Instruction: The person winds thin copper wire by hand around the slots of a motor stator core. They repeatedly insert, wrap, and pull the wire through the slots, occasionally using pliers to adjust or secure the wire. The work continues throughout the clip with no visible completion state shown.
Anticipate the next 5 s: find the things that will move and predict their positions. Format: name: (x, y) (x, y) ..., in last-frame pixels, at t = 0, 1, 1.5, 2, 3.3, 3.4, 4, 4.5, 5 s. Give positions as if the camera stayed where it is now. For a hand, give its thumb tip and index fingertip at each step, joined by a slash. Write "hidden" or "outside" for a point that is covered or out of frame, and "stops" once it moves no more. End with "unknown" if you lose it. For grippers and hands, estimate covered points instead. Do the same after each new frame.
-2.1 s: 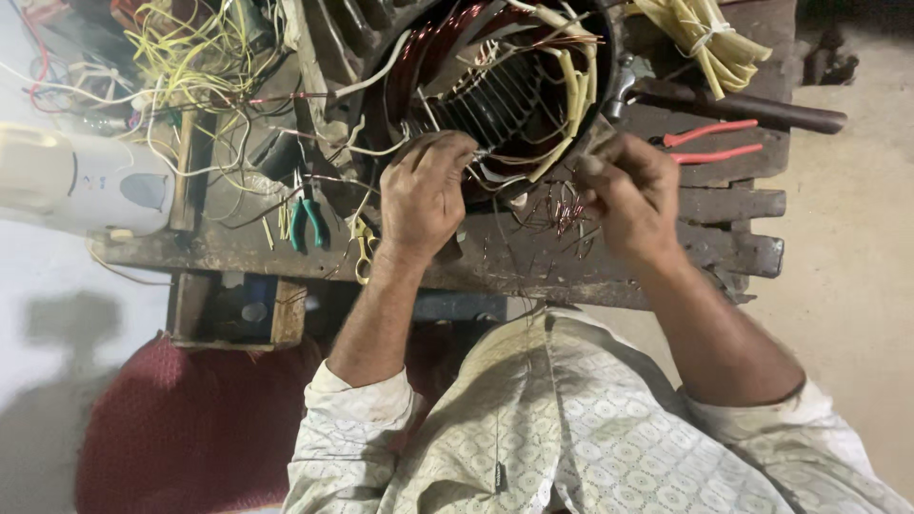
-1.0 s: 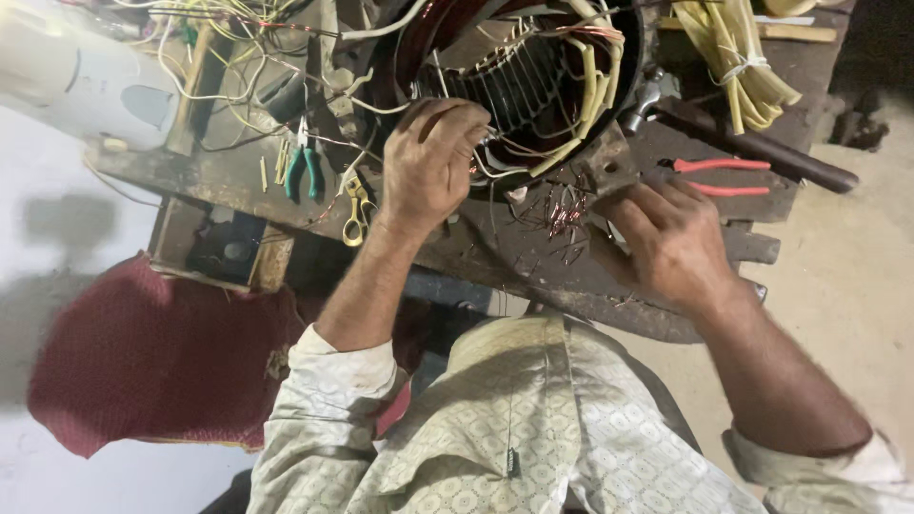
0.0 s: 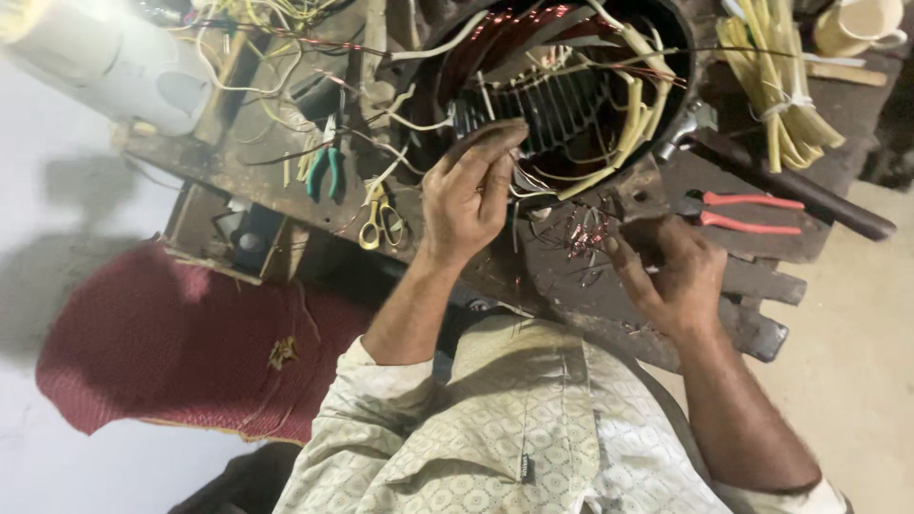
long white insulated wire: hidden hidden hidden hidden hidden hidden outside (553, 330) (470, 232)
left hand: (514, 151)/(519, 131) (512, 324)/(531, 270) (339, 213)/(321, 159) (375, 180)/(365, 104) (345, 165)/(325, 84) (347, 157)/(259, 91) (415, 291)/(415, 284) (505, 324)/(516, 268) (330, 163)/(343, 170)
right hand: (617, 241)/(628, 235) (544, 322)/(563, 305) (491, 279)/(524, 224) (482, 249)/(515, 172) (497, 255)/(534, 181) (491, 258)/(529, 184) outside (602, 407)/(611, 409) (526, 253)/(530, 241)

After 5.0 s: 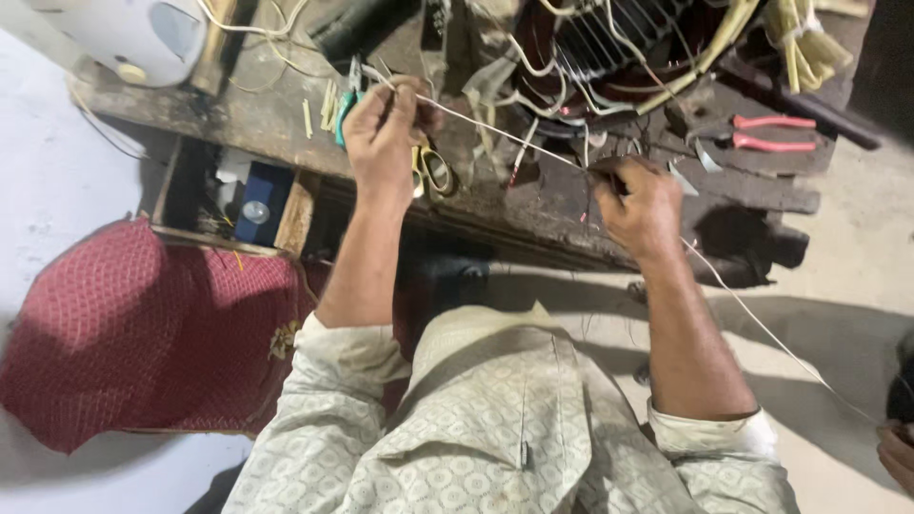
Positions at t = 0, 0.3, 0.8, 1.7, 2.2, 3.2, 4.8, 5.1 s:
long white insulated wire: (550, 153) (534, 130) (556, 125) (554, 143) (538, 31) (558, 56) hidden hidden
left hand: (410, 80)/(423, 89) (381, 12)/(393, 12) (352, 5)/(362, 5) (339, 42)/(351, 45) (395, 80)/(402, 78) (389, 82)/(394, 81) (551, 261)/(556, 247) (511, 235)/(515, 224)
right hand: (594, 176)/(596, 164) (587, 145)/(588, 141) (598, 129)/(597, 114) (628, 159)/(637, 149) outside outside outside outside/(892, 275)

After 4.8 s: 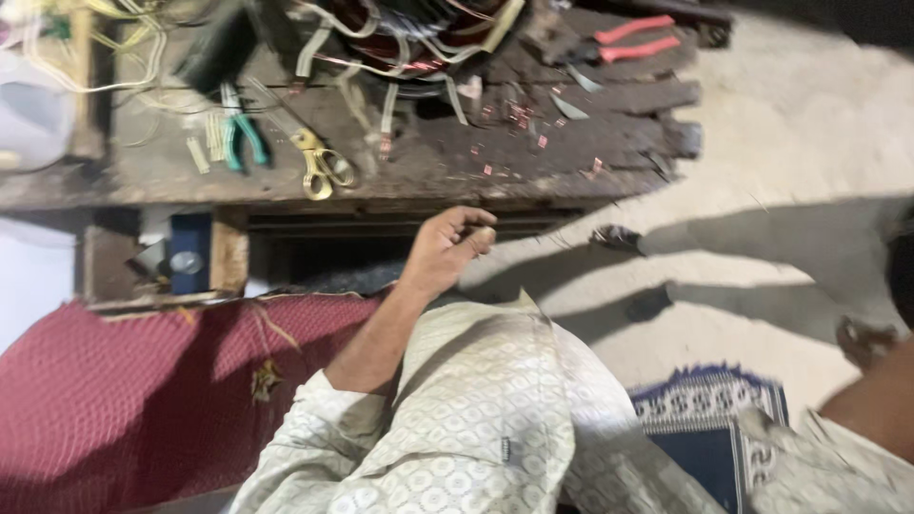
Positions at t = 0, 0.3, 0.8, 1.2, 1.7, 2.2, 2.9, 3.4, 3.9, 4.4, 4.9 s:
left hand: (493, 231)/(495, 216) (443, 217)/(444, 205) (445, 117)/(438, 80) (449, 37)/outside (447, 21)/outside (447, 18)/outside (459, 22)/(458, 3) (451, 28)/(443, 5) (385, 6)/outside (468, 18)/outside outside
right hand: (901, 122)/(875, 119) (858, 153)/(827, 137) (546, 126)/(546, 127) (484, 47)/(494, 45) (542, 48)/(548, 64) (500, 48)/(507, 62) (538, 31)/(550, 35) (565, 94)/(566, 86) (601, 116)/(594, 113) (596, 106)/(585, 96) (517, 11)/(533, 3)

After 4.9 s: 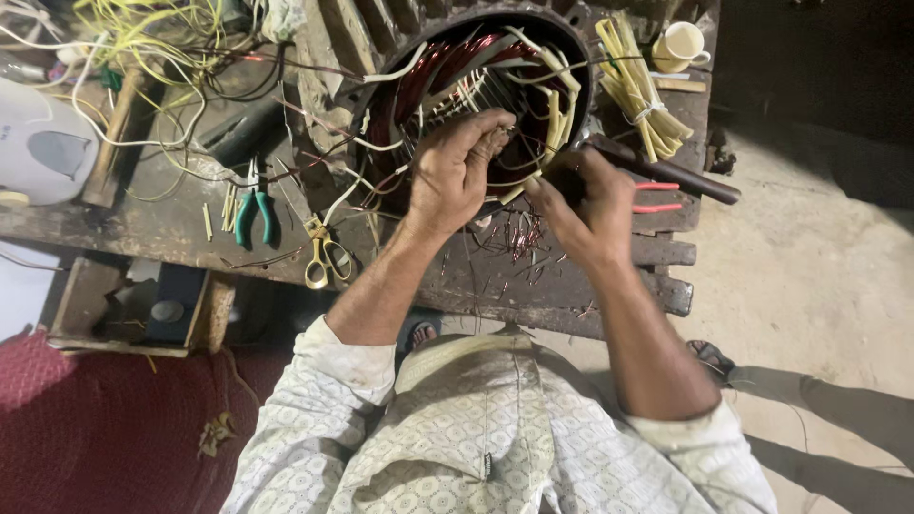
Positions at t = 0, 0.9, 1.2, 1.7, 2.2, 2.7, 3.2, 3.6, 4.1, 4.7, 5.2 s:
small metal scraper blade: hidden hidden (587, 142) hidden hidden hidden hidden (550, 201) (549, 201) (537, 176) (526, 155)
white-sleeved copper lead wire: (508, 131) (487, 111) (511, 149) (508, 147) (516, 146) (494, 119) (521, 148) (511, 147) stops
left hand: (493, 130)/(509, 110) (505, 149)/(505, 139) (497, 144)/(509, 137) (497, 141)/(508, 134) (502, 143)/(515, 133) (495, 149)/(513, 131) (511, 146)/(518, 139) (503, 144)/(514, 136) (504, 141)/(515, 134) stops
right hand: (534, 179)/(550, 171) (516, 140)/(550, 130) (553, 183)/(570, 197) (532, 170)/(530, 183) (541, 172)/(534, 186) (537, 170)/(556, 145) (556, 215)/(563, 211) (571, 200)/(568, 211) (581, 184)/(583, 203) (565, 198)/(571, 201) (539, 171)/(530, 158)

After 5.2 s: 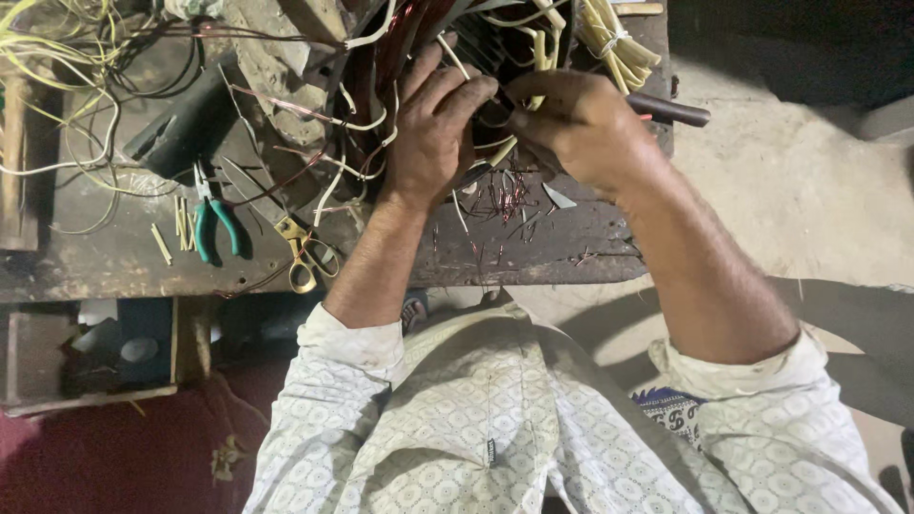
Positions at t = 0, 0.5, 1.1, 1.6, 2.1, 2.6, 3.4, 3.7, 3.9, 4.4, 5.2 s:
small metal scraper blade: (506, 103) (537, 159) hidden hidden hidden hidden hidden hidden hidden hidden hidden
white-sleeved copper lead wire: (486, 91) (493, 107) (500, 102) (505, 104) (506, 116) (502, 120) (503, 112) (493, 108) (499, 112) (482, 110) (477, 115)
left hand: (475, 92)/(494, 83) (469, 99)/(488, 93) (486, 98)/(496, 83) (491, 105)/(498, 88) (480, 116)/(503, 96) (473, 113)/(496, 100) (491, 113)/(495, 95) (483, 110)/(486, 94) (489, 112)/(496, 96) (462, 106)/(479, 89) (466, 104)/(474, 94)
right hand: (523, 118)/(510, 106) (553, 160)/(546, 149) (579, 162)/(566, 147) (562, 154)/(556, 146) (545, 162)/(544, 156) (525, 149)/(520, 136) (597, 176)/(600, 142) (520, 133)/(523, 110) (610, 158)/(603, 148) (485, 124)/(479, 134) (529, 151)/(533, 172)

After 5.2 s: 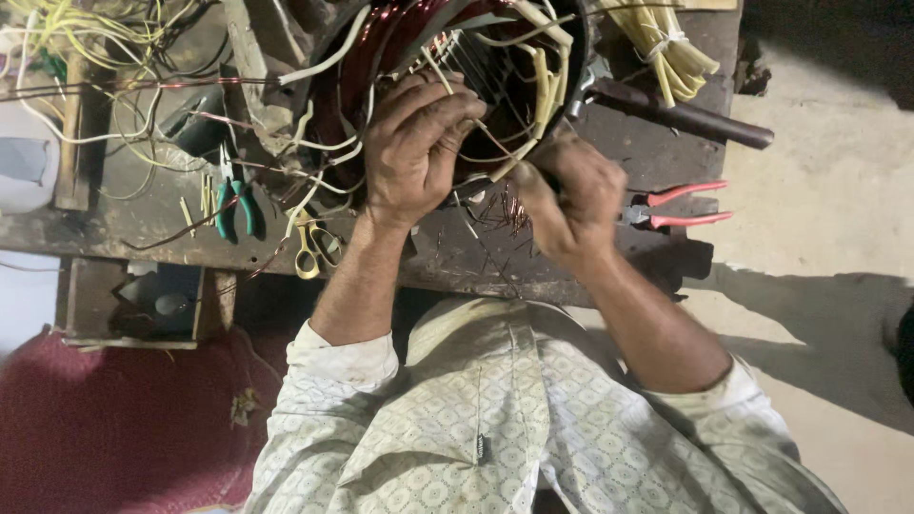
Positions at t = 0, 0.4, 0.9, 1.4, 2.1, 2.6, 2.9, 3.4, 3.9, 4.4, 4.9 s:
white-sleeved copper lead wire: (480, 126) (484, 115) (487, 114) (496, 123) (504, 131) (499, 124) (466, 89) (497, 102) (453, 74) (461, 80) (469, 84)
left hand: (469, 114)/(478, 103) (462, 116)/(472, 97) (474, 109)/(484, 97) (486, 122)/(499, 108) (485, 129)/(497, 112) (490, 125)/(499, 109) (468, 114)/(480, 91) (489, 103)/(490, 96) (478, 113)/(478, 97) (484, 131)/(480, 99) (483, 129)/(493, 112)
right hand: (535, 169)/(541, 189) (491, 122)/(536, 107) (515, 157)/(542, 155) (552, 189)/(542, 205) (517, 161)/(521, 167) (555, 174)/(580, 155) (498, 136)/(524, 127) (577, 192)/(560, 151) (549, 128)/(543, 95) (541, 148)/(539, 117) (544, 147)/(548, 116)

